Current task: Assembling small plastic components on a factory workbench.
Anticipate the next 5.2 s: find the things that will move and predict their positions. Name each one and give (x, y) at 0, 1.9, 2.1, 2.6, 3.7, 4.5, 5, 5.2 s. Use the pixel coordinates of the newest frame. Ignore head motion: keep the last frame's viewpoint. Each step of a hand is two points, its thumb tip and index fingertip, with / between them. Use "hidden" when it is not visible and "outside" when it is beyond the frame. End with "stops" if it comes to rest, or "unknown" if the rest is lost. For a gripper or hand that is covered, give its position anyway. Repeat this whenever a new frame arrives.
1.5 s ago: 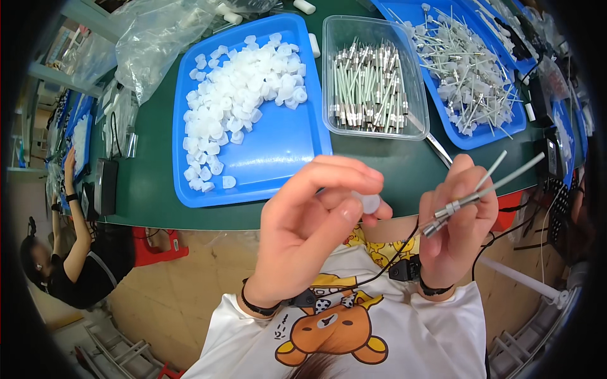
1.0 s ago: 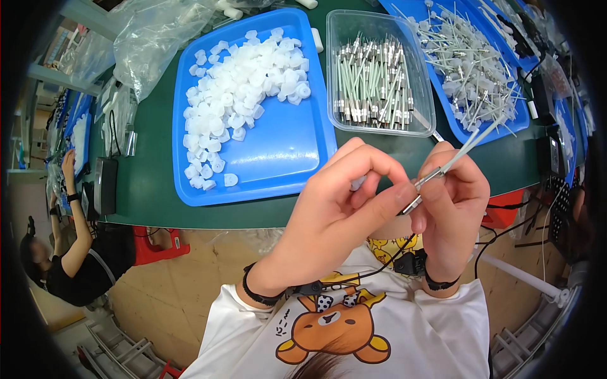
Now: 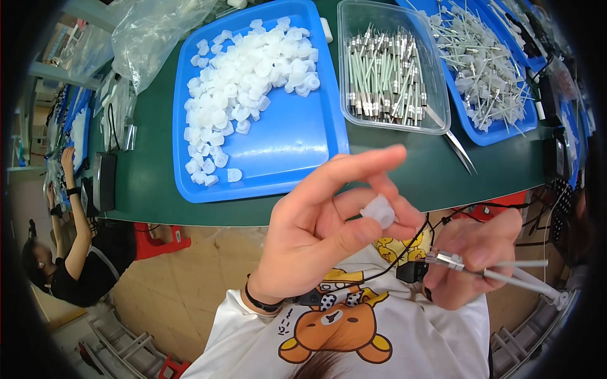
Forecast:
translucent white plastic cap: (378, 212) (376, 270) (376, 270) (372, 268) (379, 269) (390, 269) (396, 269) (400, 272)
metal cylinder with pale green stem: (484, 273) (437, 315) (437, 318) (431, 315) (444, 312) (450, 295) (449, 295) (447, 290)
metal cylinder with pale green stem: (486, 264) (439, 301) (438, 302) (440, 299) (447, 294) (452, 284) stops
left hand: (384, 216)/(378, 145) (367, 298)/(355, 252) (365, 299)/(352, 256) (360, 301)/(361, 248) (366, 302)/(355, 253) (373, 301)/(365, 263) (379, 295)/(370, 267) (383, 295)/(370, 273)
right hand: (437, 253)/(461, 259) (385, 286)/(417, 306) (387, 285)/(417, 307) (378, 292)/(398, 306) (381, 289)/(414, 307) (392, 290)/(400, 293) (386, 294)/(403, 293) (364, 283)/(403, 285)

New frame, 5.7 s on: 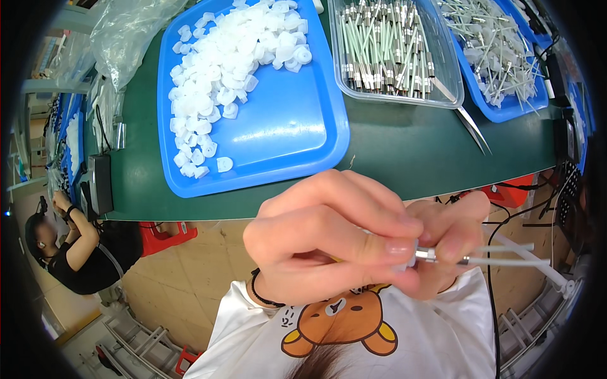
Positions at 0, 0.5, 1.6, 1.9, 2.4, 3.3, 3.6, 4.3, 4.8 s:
translucent white plastic cap: (409, 256) (424, 226) (416, 209) (409, 210) (395, 215) (408, 169) hidden hidden hidden
metal cylinder with pale green stem: (472, 261) (456, 186) (441, 175) (439, 177) (435, 190) (468, 163) hidden hidden hidden
metal cylinder with pale green stem: (473, 249) (448, 197) (435, 197) (432, 199) (427, 205) (461, 163) (552, 45) (505, 239) (499, 227)
left hand: (401, 290)/(384, 251) (396, 239)/(389, 208) (384, 225)/(380, 187) (390, 223)/(385, 183) (376, 222)/(376, 188) (373, 210)/(376, 166) (336, 191)/(343, 168) (238, 145)/(225, 115) (234, 121)/(216, 114)
right hand: (407, 255)/(422, 243) (451, 200)/(418, 182) (439, 188)/(409, 177) (436, 189)/(409, 173) (420, 204)/(404, 185) (457, 162)/(458, 139) (541, 48)/(547, 50) (469, 254)/(482, 210) (474, 231)/(481, 207)

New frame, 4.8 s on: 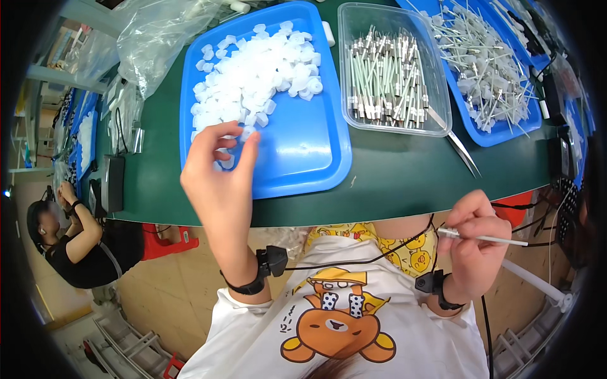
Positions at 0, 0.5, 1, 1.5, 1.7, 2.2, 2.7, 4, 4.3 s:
metal cylinder with pale green stem: (478, 237) (487, 260) (473, 290) (470, 293) (469, 294) (475, 292) (461, 299) (450, 301) (446, 301)
translucent white plastic cap: (248, 134) (379, 239) (411, 265) (406, 265) (403, 269) (410, 278) (405, 269) (399, 269) (397, 267)
left hand: (252, 141)/(237, 134) (370, 261)/(377, 216) (395, 285)/(406, 241) (394, 285)/(405, 246) (392, 291)/(404, 253) (395, 298)/(407, 266) (396, 291)/(408, 254) (391, 280)/(407, 249) (388, 276)/(405, 247)
right hand: (457, 241)/(461, 220) (456, 277)/(482, 253) (431, 302)/(472, 286) (429, 298)/(468, 288) (429, 296)/(470, 289) (429, 301)/(467, 286) (430, 311)/(460, 292) (417, 312)/(448, 293) (414, 315)/(444, 296)

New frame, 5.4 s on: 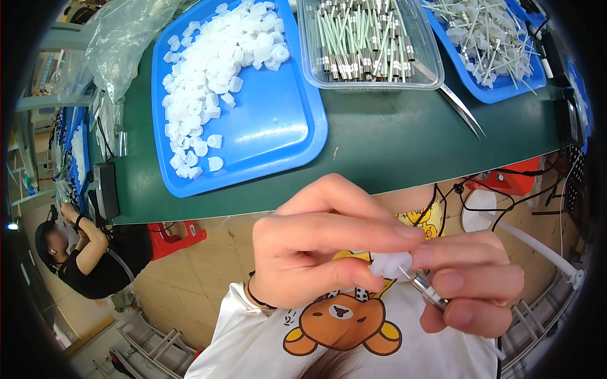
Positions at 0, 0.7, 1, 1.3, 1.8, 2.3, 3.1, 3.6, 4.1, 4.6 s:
metal cylinder with pale green stem: (450, 309) (463, 308) (461, 314) (460, 316) (454, 318) (442, 319) (453, 326) (460, 303) (473, 193) (468, 205)
translucent white plastic cap: (391, 264) (395, 273) (394, 279) (398, 278) (394, 273) (385, 273) (397, 290) (401, 282) (436, 229) (430, 246)
left hand: (381, 287)/(396, 240) (384, 295)/(391, 258) (386, 298)/(391, 262) (387, 297)/(392, 262) (381, 296)/(395, 253) (381, 291)/(395, 249) (386, 309)/(398, 273) (400, 302)/(405, 256) (416, 249)/(421, 202) (417, 254)/(427, 225)
right hand: (418, 320)/(455, 309) (424, 325)/(462, 304) (422, 329)/(460, 311) (420, 332)/(461, 315) (414, 336)/(452, 318) (408, 328)/(434, 325) (415, 338)/(448, 328) (409, 320)/(444, 301) (465, 197)/(460, 176) (456, 213)/(447, 201)

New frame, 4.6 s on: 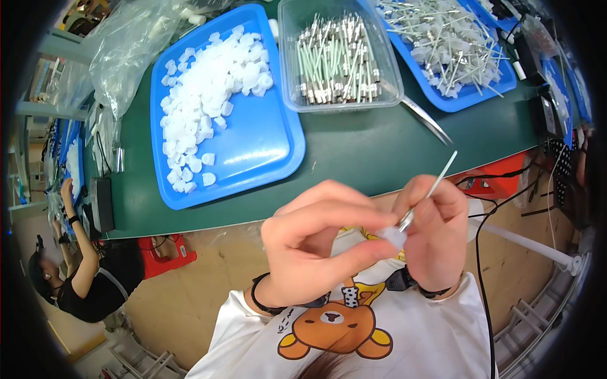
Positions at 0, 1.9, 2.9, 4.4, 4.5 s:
bunch of metal cylinders with pale green stems: hidden hidden outside (493, 127) (493, 126)
left hand: (383, 246)/(385, 218) (217, 154)/(209, 147) (215, 151)/(212, 147) (212, 136)/(207, 122) (211, 136)/(205, 117)
right hand: (414, 207)/(405, 198) (355, 26)/(353, 24) outside (505, 164)/(477, 129) (503, 166)/(475, 132)

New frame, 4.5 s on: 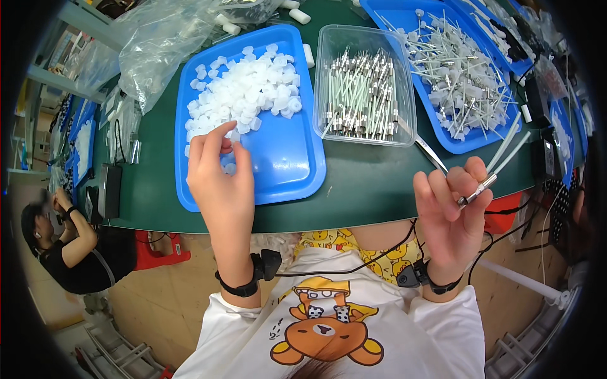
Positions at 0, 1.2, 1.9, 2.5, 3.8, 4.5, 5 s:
bunch of metal cylinders with pale green stems: (489, 174) (428, 129) (448, 258) (442, 267) (433, 270) (429, 282) (438, 279)
translucent white plastic cap: hidden (328, 141) (366, 220) (372, 230) (368, 227) (373, 230) (380, 231)
left hand: (237, 148)/(235, 129) (322, 156)/(324, 127) (352, 238)/(363, 189) (353, 236)/(377, 206) (344, 226)/(370, 207) (349, 228)/(377, 208) (356, 234)/(378, 208)
right hand: (493, 208)/(473, 177) (415, 143)/(409, 131) (389, 280)/(423, 251) (378, 284)/(414, 255) (373, 295)/(406, 257) (373, 298)/(405, 272) (383, 301)/(418, 273)

